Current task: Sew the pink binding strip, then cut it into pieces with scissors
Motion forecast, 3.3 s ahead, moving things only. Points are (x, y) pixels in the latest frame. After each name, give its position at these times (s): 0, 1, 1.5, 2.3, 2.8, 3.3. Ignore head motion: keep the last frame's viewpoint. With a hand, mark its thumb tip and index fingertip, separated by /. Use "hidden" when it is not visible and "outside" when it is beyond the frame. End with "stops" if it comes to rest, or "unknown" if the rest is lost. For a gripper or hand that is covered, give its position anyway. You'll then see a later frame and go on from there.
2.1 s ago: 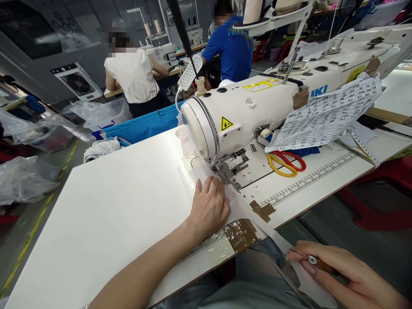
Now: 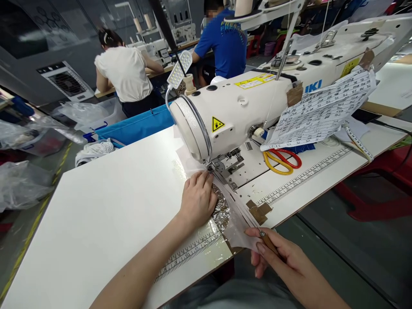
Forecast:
wooden-handled awl: (264, 237) hidden hidden (237, 191) (229, 187) (229, 187)
long pale pink fabric piece: (237, 216) (237, 211) (224, 192) (218, 190) (219, 195) (218, 195)
left hand: (212, 188)/(213, 175) (221, 195)/(220, 182) (213, 183)/(213, 182) (208, 174)/(208, 180) (209, 175)/(207, 179) (207, 175)/(207, 176)

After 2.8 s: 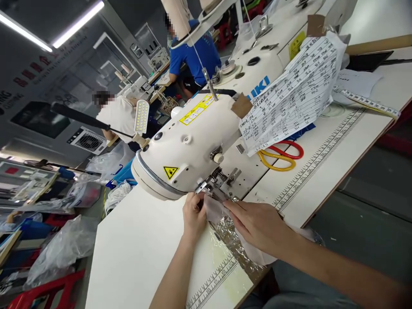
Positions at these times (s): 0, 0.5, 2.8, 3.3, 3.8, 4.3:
wooden-handled awl: (229, 206) (229, 205) (286, 267) (271, 241) (257, 232) (249, 224)
long pale pink fabric piece: (222, 216) (222, 216) (259, 252) (256, 247) (249, 247) (243, 244)
left hand: (207, 197)/(208, 200) (207, 197)/(208, 197) (212, 216)/(219, 199) (212, 211)/(218, 198) (209, 211)/(216, 198) (209, 211)/(214, 198)
right hand: (234, 212)/(223, 206) (234, 214)/(222, 202) (279, 276)/(271, 276) (269, 244)/(259, 244) (257, 235)/(251, 240) (249, 227)/(240, 228)

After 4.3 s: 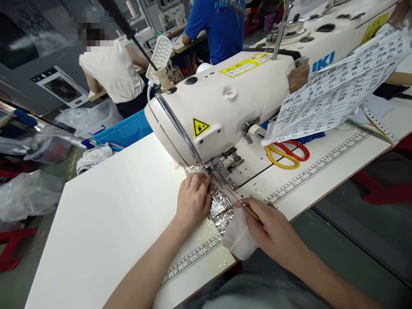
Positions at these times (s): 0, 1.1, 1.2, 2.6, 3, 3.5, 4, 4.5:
wooden-handled awl: (248, 208) (232, 221) (223, 242) (229, 188) (228, 188) (227, 187) (264, 238) (265, 233)
long pale pink fabric piece: (237, 225) (220, 225) (218, 212) (218, 203) (216, 202) (217, 203) (238, 227) (239, 228)
left hand: (205, 189)/(214, 178) (210, 189)/(214, 178) (212, 183)/(213, 182) (204, 179)/(207, 179) (205, 179)/(206, 179) (199, 180)/(209, 180) (207, 190)/(218, 185) (212, 198)/(219, 183)
right hand: (248, 210)/(237, 210) (234, 223)/(220, 216) (225, 241)/(208, 234) (230, 194)/(223, 189) (232, 195)/(224, 189) (235, 194)/(224, 189) (275, 241)/(262, 237) (273, 236)/(258, 227)

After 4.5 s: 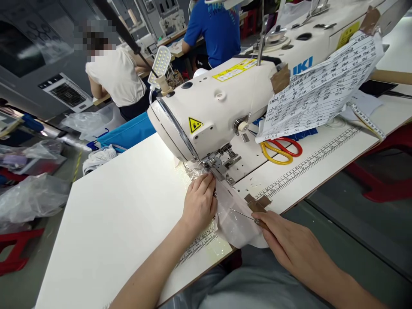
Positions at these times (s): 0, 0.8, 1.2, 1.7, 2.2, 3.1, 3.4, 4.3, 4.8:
wooden-handled awl: (259, 222) (250, 211) (243, 205) (240, 204) (231, 199) (243, 198) (254, 194) (253, 195) (250, 196)
long pale pink fabric piece: (236, 219) (237, 216) (233, 215) (233, 212) (225, 205) (226, 200) (208, 180) (195, 174) (190, 169)
left hand: (211, 193)/(217, 179) (216, 191)/(218, 177) (218, 193)/(219, 179) (220, 199)/(224, 182) (214, 192)/(214, 177) (217, 196)/(219, 181) (223, 197)/(220, 183) (222, 199)/(220, 183) (221, 195)/(217, 180)
right hand: (267, 225)/(253, 218) (263, 214)/(246, 209) (254, 208)/(241, 203) (250, 207)/(237, 201) (241, 201)/(231, 198) (249, 203)/(240, 199) (254, 198)/(247, 195) (254, 200)/(247, 193) (251, 202)/(246, 192)

